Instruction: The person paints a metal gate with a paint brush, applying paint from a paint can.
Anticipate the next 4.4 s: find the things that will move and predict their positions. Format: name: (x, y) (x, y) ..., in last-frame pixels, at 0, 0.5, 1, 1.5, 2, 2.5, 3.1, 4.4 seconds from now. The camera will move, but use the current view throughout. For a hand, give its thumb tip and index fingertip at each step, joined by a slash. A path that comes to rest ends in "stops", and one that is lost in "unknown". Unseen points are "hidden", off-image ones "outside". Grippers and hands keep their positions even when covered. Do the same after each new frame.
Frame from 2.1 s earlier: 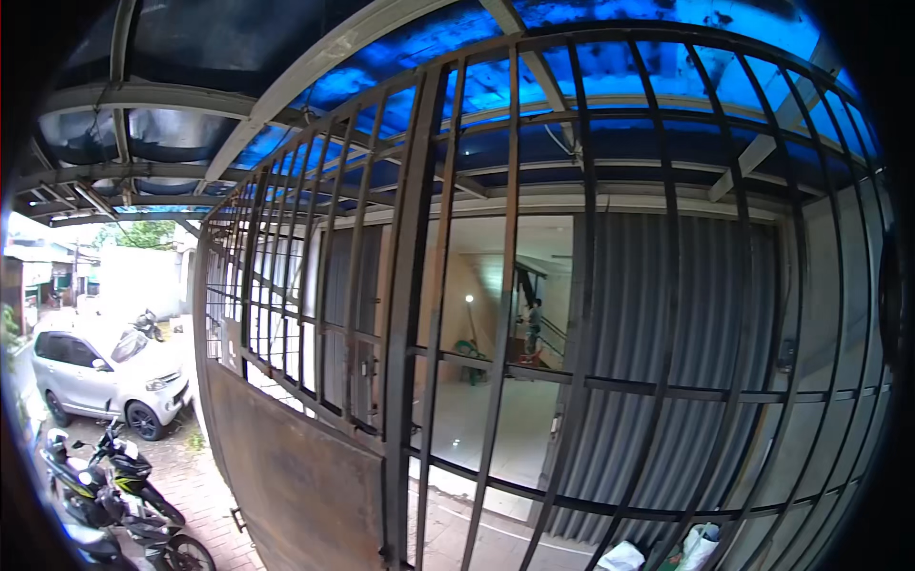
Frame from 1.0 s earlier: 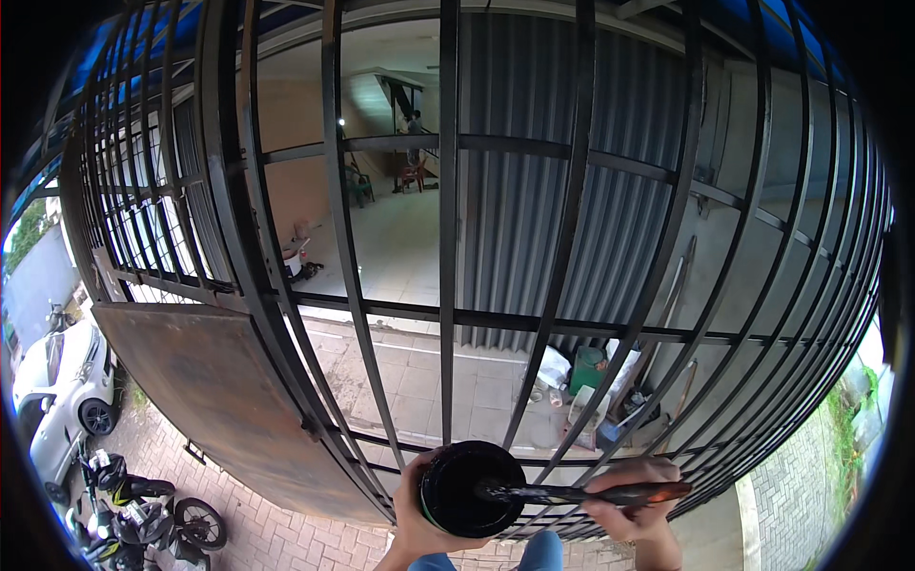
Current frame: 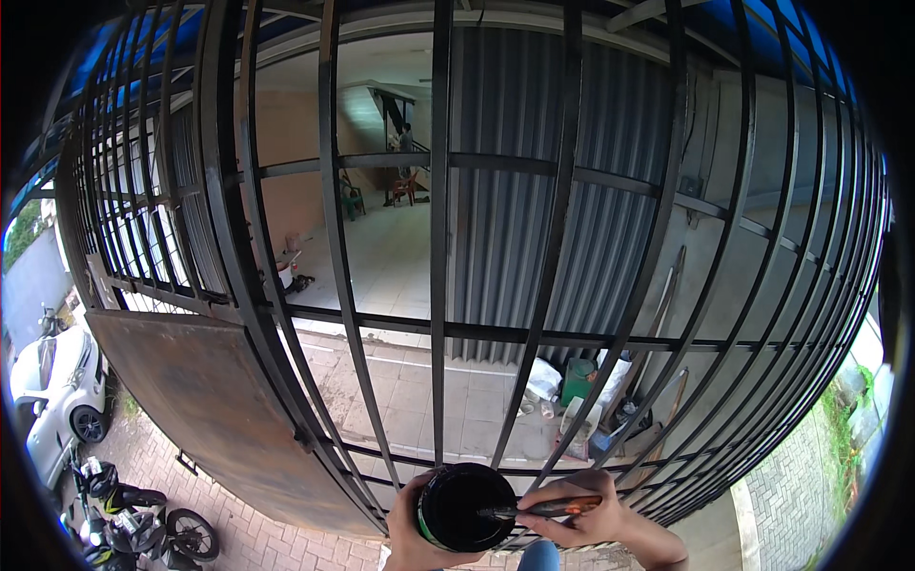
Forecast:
open colorful can of black paint: (465, 508) (457, 493) (427, 481) (435, 491) (409, 460) (345, 328) (334, 335) (327, 385)
paint brush with black and orange handle: (540, 508) (548, 507) (521, 472) (473, 506) (505, 444) (401, 45) outside outside
left hand: (496, 543)/(430, 473) (496, 532)/(433, 459) (471, 516)/(388, 445) (469, 530)/(397, 456) (446, 499)/(377, 420) (380, 351)/(319, 272) (367, 359)/(312, 284) (362, 423)/(300, 329)
right hand: (524, 521)/(526, 503) (542, 518)/(549, 501) (522, 479)/(528, 462) (483, 531)/(479, 519) (502, 453)/(508, 427) (402, 21)/(415, 36) outside outside

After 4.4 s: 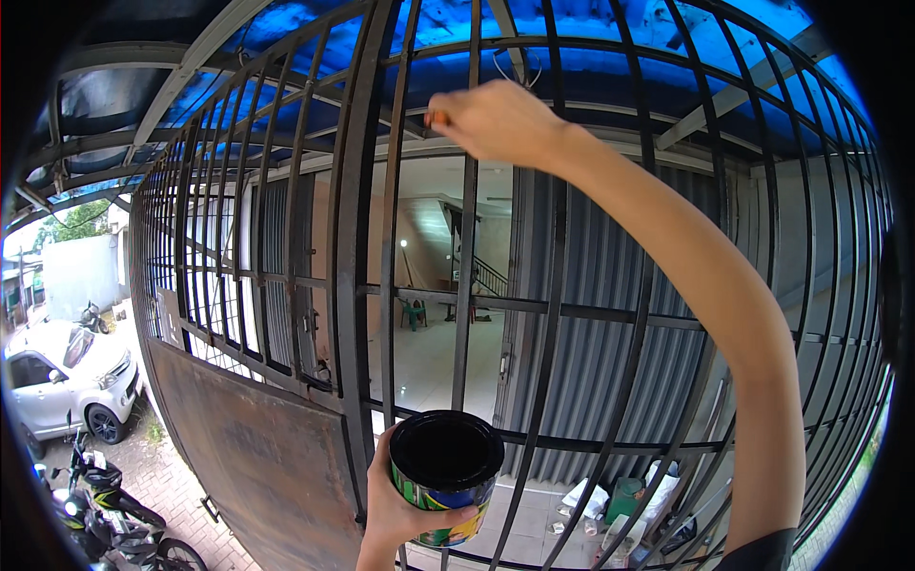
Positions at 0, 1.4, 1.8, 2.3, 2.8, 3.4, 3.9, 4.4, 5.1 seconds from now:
open colorful can of black paint: (445, 475) (455, 485) (441, 488) (456, 488) (467, 480) (461, 486) (466, 468) (479, 449) (487, 449)
paint brush with black and orange handle: (437, 121) (447, 157) (444, 209) (468, 117) (480, 125) (456, 134) (471, 175) (468, 212) (473, 241)
left hand: (474, 506)/(422, 428) (484, 519)/(436, 436) (472, 526)/(420, 443) (484, 526)/(438, 440) (496, 521)/(448, 436) (490, 524)/(440, 440) (499, 508)/(441, 424) (513, 482)/(451, 400) (521, 481)/(455, 396)
right hand: (439, 121)/(438, 102) (431, 147)/(452, 155) (439, 199)/(457, 193) (458, 116)/(469, 113) (463, 130)/(476, 134) (441, 130)/(456, 128) (455, 177)/(470, 177) (459, 224)/(469, 219) (466, 251)/(476, 247)

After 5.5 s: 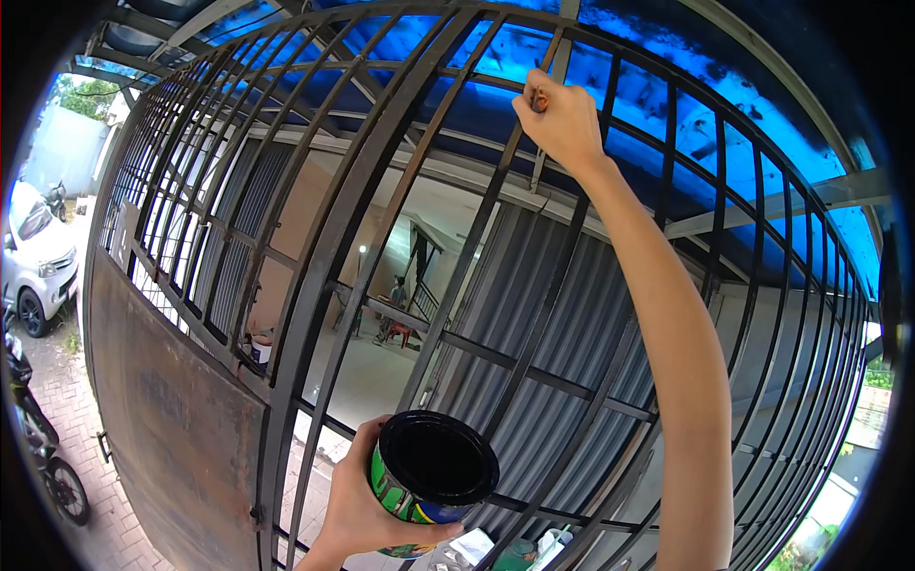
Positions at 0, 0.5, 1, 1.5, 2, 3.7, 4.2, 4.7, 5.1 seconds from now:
open colorful can of black paint: (430, 480) (439, 476) (429, 474) (423, 473) (449, 479) hidden (402, 469) (404, 474) (389, 474)
paint brush with black and orange handle: (538, 103) (546, 99) (519, 113) (533, 145) (558, 89) (540, 64) (539, 71) (546, 71) (503, 133)
right hand: (520, 101)/(531, 103) (533, 91)/(541, 101) (507, 103)/(516, 118) (513, 141)/(524, 145) (552, 83)/(558, 91) (529, 58)/(541, 69) (529, 61)/(544, 78) (531, 71)/(540, 86) (490, 122)/(507, 132)

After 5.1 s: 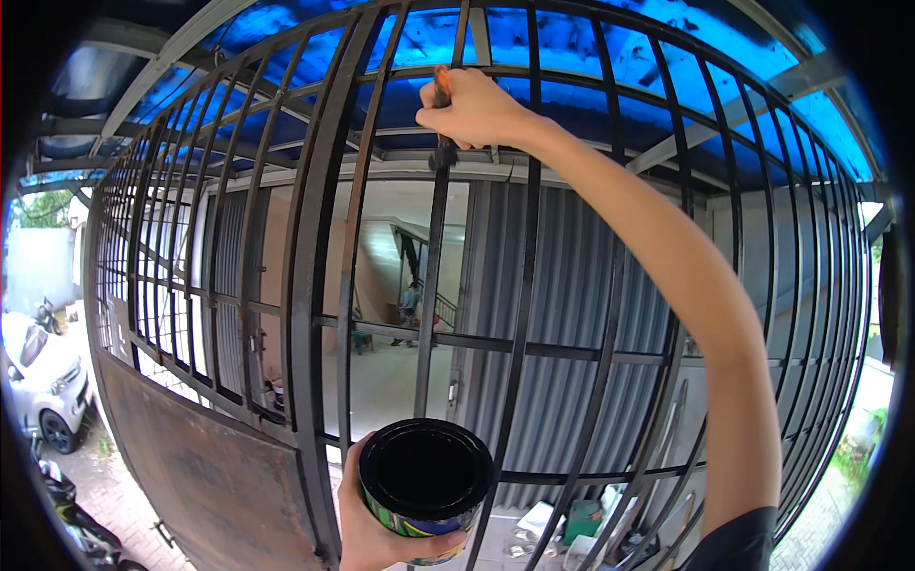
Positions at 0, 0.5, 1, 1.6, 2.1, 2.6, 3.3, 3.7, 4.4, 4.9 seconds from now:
open colorful can of black paint: (425, 488) (419, 492) (426, 499) (431, 488) (454, 514) outside outside outside stops
paint brush with black and orange handle: (443, 121) (418, 140) (447, 186) (439, 58) (515, 224) (625, 567) outside outside outside outside
left hand: (460, 528)/(403, 442) (454, 537)/(400, 447) (460, 548)/(404, 457) (470, 528)/(420, 445) (488, 555)/(432, 473) outside/(494, 568) outside outside outside outside
right hand: (428, 115)/(448, 119) (405, 143)/(415, 136) (428, 176)/(441, 179) (429, 57)/(442, 59) (504, 223)/(513, 229) (627, 566)/(622, 563) outside outside outside outside

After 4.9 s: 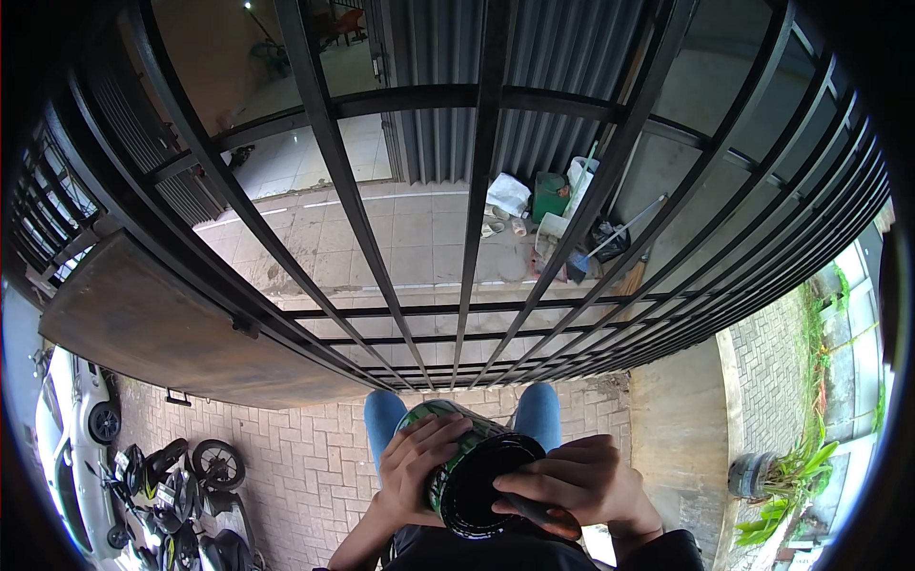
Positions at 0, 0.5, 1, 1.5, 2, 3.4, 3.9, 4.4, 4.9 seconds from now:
open colorful can of black paint: (476, 470) (472, 464) (473, 452) (471, 449) (469, 437) (310, 316) (107, 110) hidden (79, 117)
paint brush with black and orange handle: (532, 510) (578, 453) (575, 439) (564, 429) (533, 434) (492, 230) hidden hidden hidden
left hand: (486, 501)/(452, 446) (484, 496)/(438, 429) (486, 480)/(437, 414) (482, 474)/(437, 410) (484, 475)/(442, 395) (381, 380)/(268, 254) (94, 122)/(118, 41) unknown
right hand: (502, 507)/(502, 484) (573, 456)/(574, 442) (593, 417)/(577, 422) (567, 411)/(563, 416) (525, 444)/(532, 423) (527, 243)/(498, 213) unknown

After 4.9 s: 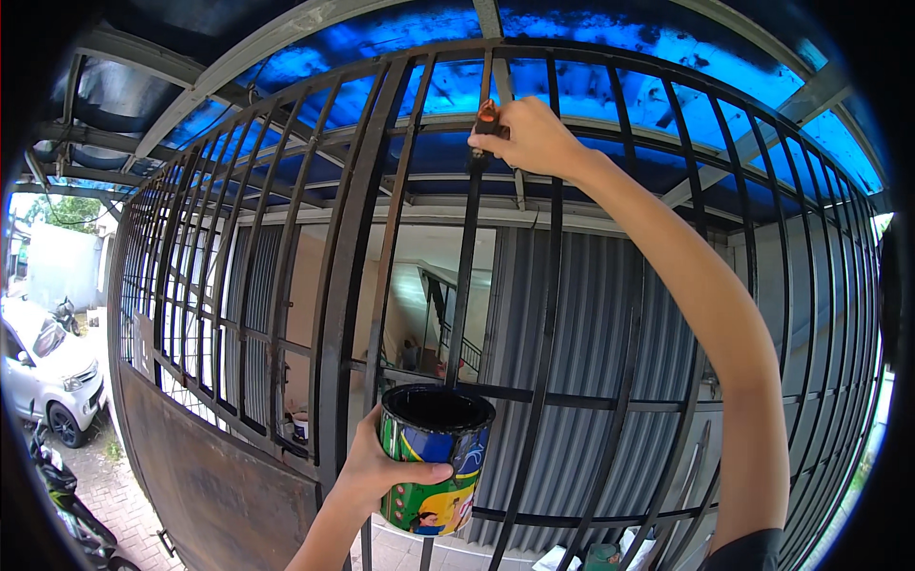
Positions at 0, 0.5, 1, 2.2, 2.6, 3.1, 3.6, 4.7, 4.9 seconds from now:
open colorful can of black paint: (435, 458) (434, 483) (424, 508) (422, 512) (432, 515) (444, 512) (453, 503) (483, 466) (488, 467)
paint brush with black and orange handle: (485, 136) (490, 80) (471, 172) (488, 89) (515, 101) (535, 64) (540, 93) stops
left hand: (452, 475)/(429, 408) (448, 506)/(429, 435) (434, 535)/(418, 460) (434, 543)/(420, 465) (442, 548)/(428, 471) (452, 544)/(438, 469) (466, 534)/(448, 455) (504, 491)/(480, 413) (508, 493)/(486, 415)
right hand: (474, 143)/(494, 142) (480, 81)/(499, 87) (464, 173)/(487, 171) (478, 88)/(494, 89) (500, 98)/(517, 107) (532, 80)/(542, 81) (543, 77)/(553, 88) (539, 88)/(537, 105) (534, 87)/(540, 102)

